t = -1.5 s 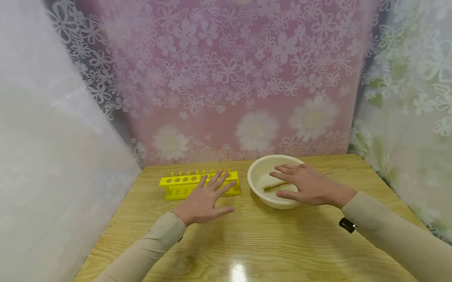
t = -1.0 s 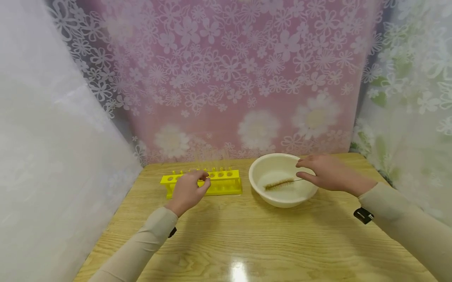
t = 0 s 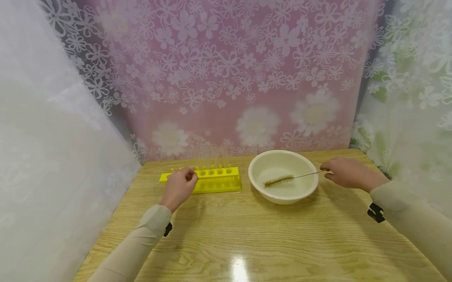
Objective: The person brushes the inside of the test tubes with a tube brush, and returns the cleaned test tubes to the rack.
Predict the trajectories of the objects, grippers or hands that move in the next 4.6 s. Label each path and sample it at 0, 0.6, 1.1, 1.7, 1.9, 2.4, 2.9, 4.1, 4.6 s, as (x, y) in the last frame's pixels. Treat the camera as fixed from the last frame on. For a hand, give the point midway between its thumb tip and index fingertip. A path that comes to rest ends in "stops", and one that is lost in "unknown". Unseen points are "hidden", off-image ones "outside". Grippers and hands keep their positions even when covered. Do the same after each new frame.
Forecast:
wire tube brush with brown bristles: (297, 177) (295, 178) (294, 179) (293, 173) (293, 172) (295, 173) (295, 173) (299, 168) (298, 163)
clear glass test tube: (197, 159) (197, 159) (197, 159) (197, 159) (196, 159) (195, 157) (193, 151) (217, 165) (228, 172)
left hand: (202, 175) (200, 173) (202, 163) (206, 160) (207, 160) (205, 158) (203, 151) (233, 167) (240, 175)
right hand: (325, 175) (324, 178) (322, 179) (323, 174) (324, 174) (326, 174) (326, 174) (333, 167) (334, 162)

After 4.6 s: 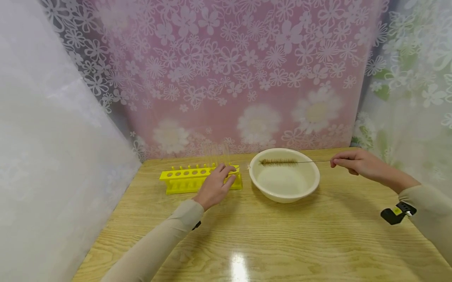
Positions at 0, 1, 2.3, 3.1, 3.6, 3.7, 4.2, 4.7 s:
wire tube brush with brown bristles: (300, 162) (297, 167) (273, 176) (251, 183) stops
clear glass test tube: (229, 171) (234, 176) (240, 183) stops
left hand: (241, 174) (249, 179) (256, 185) (262, 188) stops
right hand: (336, 161) (333, 166) (305, 171) (280, 182) (286, 180) (287, 180) (284, 183) (287, 178)

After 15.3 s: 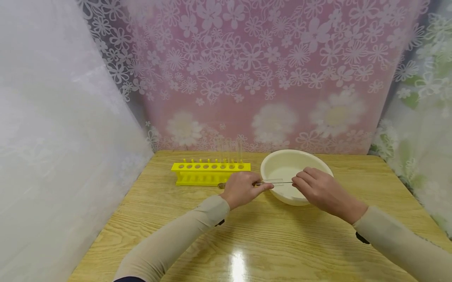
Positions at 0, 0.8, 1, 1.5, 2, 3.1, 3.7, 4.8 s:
wire tube brush with brown bristles: (260, 184) (260, 184) (259, 184) (260, 185) (260, 185) (259, 185) (266, 187) (296, 184)
left hand: (271, 188) (273, 188) (270, 190) (269, 191) (269, 191) (269, 191) (273, 193) (261, 190)
right hand: (299, 183) (298, 186) (295, 187) (297, 189) (298, 189) (295, 191) (304, 192) (336, 185)

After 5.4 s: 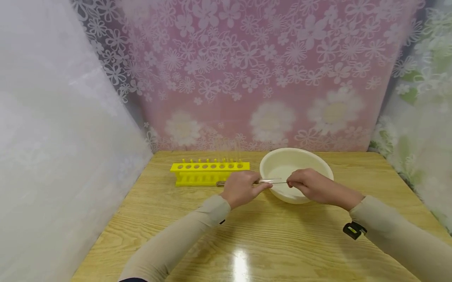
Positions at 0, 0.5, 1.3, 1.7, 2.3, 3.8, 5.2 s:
wire tube brush with brown bristles: (258, 183) (264, 180) (288, 175) (260, 180) (264, 180) (258, 181) (336, 167)
clear glass test tube: (249, 183) (253, 180) (240, 178) (250, 181) (253, 180) (248, 180) (239, 174)
left hand: (267, 188) (272, 185) (257, 184) (267, 185) (271, 186) (265, 185) (258, 176)
right hand: (293, 185) (300, 182) (328, 174) (296, 180) (300, 182) (293, 184) (380, 168)

